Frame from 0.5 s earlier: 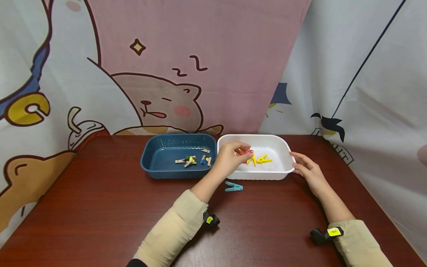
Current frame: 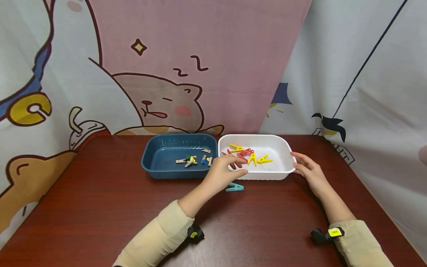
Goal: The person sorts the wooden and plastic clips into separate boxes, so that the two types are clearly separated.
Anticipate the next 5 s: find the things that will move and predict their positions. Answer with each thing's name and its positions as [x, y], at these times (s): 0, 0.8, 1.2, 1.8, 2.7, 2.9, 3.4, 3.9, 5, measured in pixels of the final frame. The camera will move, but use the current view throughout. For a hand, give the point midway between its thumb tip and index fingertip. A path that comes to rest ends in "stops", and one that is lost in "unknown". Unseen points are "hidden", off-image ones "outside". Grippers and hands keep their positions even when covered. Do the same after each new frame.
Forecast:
light blue plastic clip: [236, 188] [236, 188] [236, 188] [235, 188] [236, 189] [237, 190] [242, 191] [250, 183] [259, 154]
left hand: [252, 168] [240, 187] [235, 190] [236, 191] [236, 191] [237, 192] [242, 193] [249, 184] [259, 157]

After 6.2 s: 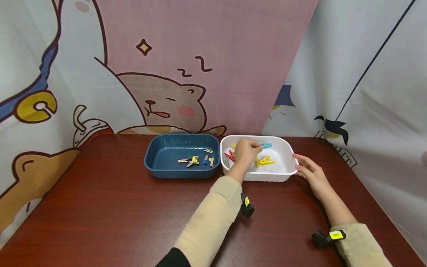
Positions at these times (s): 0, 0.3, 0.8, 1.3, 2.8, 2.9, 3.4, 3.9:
light blue plastic clip: [266, 145] [265, 145] [267, 147] [263, 156] [261, 159] stops
left hand: [267, 146] [268, 146] [269, 148] [269, 148] [271, 147] [270, 148] [257, 156] [221, 162]
right hand: [299, 160] [299, 160] [299, 160] [299, 160] [300, 159] [301, 159] [313, 158] [323, 154]

